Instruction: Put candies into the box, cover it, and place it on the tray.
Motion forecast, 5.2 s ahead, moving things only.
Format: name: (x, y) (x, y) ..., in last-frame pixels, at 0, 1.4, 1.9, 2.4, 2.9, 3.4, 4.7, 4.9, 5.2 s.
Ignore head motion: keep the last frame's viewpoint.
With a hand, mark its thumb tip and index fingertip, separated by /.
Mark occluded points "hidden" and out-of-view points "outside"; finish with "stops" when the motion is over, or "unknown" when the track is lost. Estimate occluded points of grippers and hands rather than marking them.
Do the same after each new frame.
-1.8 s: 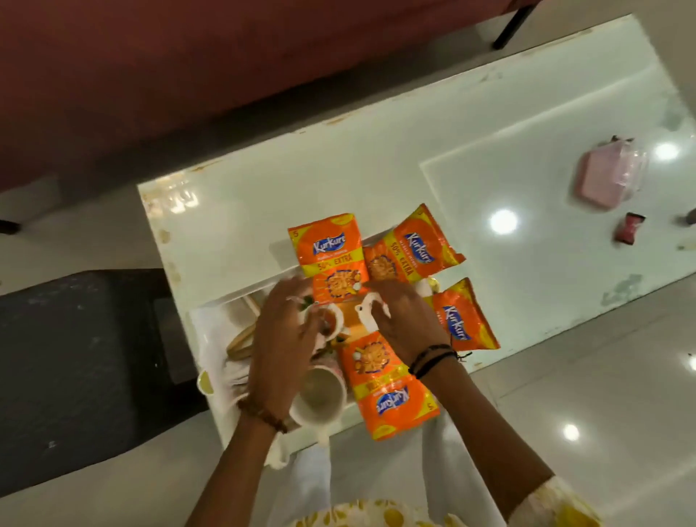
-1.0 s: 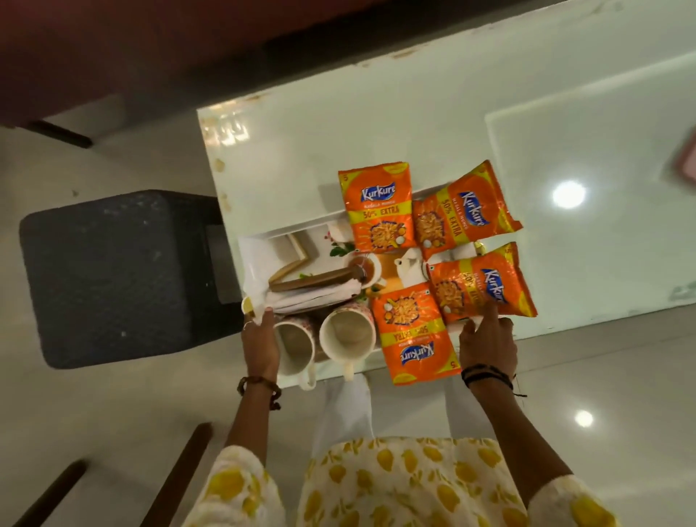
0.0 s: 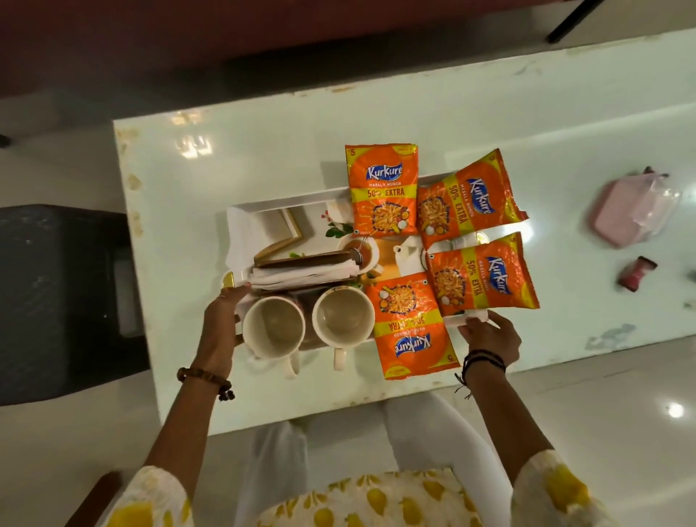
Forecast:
white printed serving tray: (353, 264) (413, 212) stops
clear plastic box: (644, 209) (644, 209) (665, 194) outside outside (662, 233) (668, 204) (691, 242) (650, 285)
pink box lid: (623, 213) (623, 213) (652, 199) outside outside (600, 205) stops
red wrapped candy: (637, 273) (637, 273) (637, 273) (637, 273) (637, 273) (637, 273) (623, 196) (640, 230) (605, 271)
orange Kurkure snack packet: (410, 325) (473, 268) stops
orange Kurkure snack packet: (482, 276) (536, 220) stops
orange Kurkure snack packet: (469, 202) (532, 144) stops
left hand: (245, 282)/(252, 283) (672, 237)/(675, 214) (691, 214)/(642, 171) outside/(672, 198) outside outside/(636, 213) (693, 192)/(662, 197) outside/(681, 218) (655, 265)/(649, 263)
right hand: (464, 317)/(479, 313) (672, 249)/(670, 235) outside/(686, 211) outside outside (660, 244)/(640, 225) outside outside outside

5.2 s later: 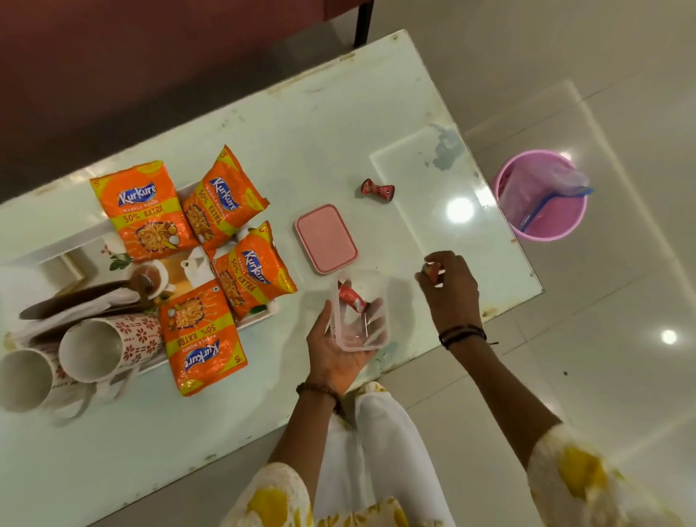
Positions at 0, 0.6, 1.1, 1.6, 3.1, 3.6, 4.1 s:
clear plastic box: (359, 313) (334, 294) (340, 281) (327, 301) hidden (324, 247) (263, 255)
pink box lid: (326, 239) (326, 239) (326, 239) (325, 237) hidden (325, 241) (261, 250)
red wrapped candy: (352, 297) (329, 279) (329, 264) (320, 285) hidden hidden hidden
dark red twist-wrapped candy: (377, 190) (375, 190) (338, 262) (325, 323) hidden hidden hidden
small gold and blue candy: (434, 273) (337, 300) (345, 284) (331, 303) hidden hidden hidden
left hand: (339, 299)/(364, 287) (317, 286)/(353, 280) (325, 270)/(352, 264) (311, 293)/(344, 285) unknown
right hand: (423, 273)/(427, 261) (376, 205)/(377, 181) (337, 252)/(340, 245) (333, 225)/(340, 217) unknown

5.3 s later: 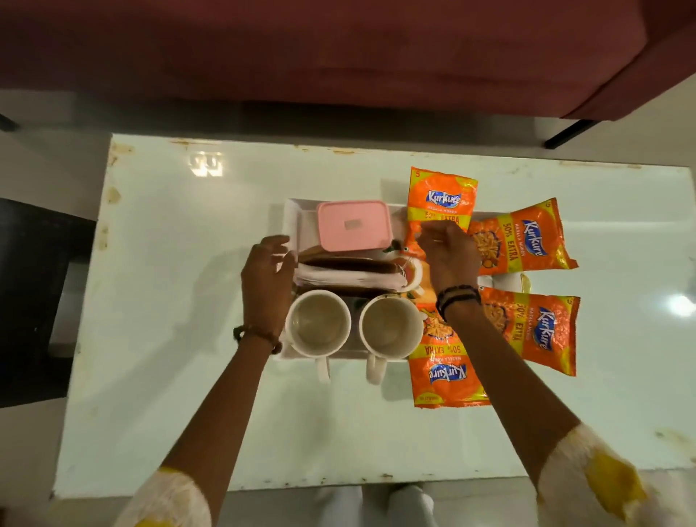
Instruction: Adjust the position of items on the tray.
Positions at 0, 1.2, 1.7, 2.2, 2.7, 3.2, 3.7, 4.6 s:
white printed serving tray: (400, 280) (404, 277) (414, 291) stops
orange Kurkure snack packet: (448, 359) (448, 359) (448, 359) (467, 364) (459, 365) (472, 378) (499, 386) (499, 386)
orange Kurkure snack packet: (527, 328) (527, 328) (527, 328) (527, 328) (527, 328) (548, 330) (556, 334) (536, 338)
orange Kurkure snack packet: (520, 240) (520, 240) (520, 240) (520, 240) (520, 240) (520, 240) (520, 240) (538, 254)
left hand: (289, 254)/(288, 240) (296, 342)/(290, 331) (298, 358)/(295, 347) (298, 358)/(296, 347) (297, 359)/(292, 348) (507, 428)/(501, 406) (516, 375)/(511, 329) (518, 288)/(498, 245)
right hand: (420, 236)/(421, 229) (521, 350)/(530, 346) (533, 375)/(536, 365) (527, 376)/(516, 378) (523, 374)/(530, 381) (555, 343)/(560, 349) (567, 360)/(578, 361) (582, 269)/(606, 247)

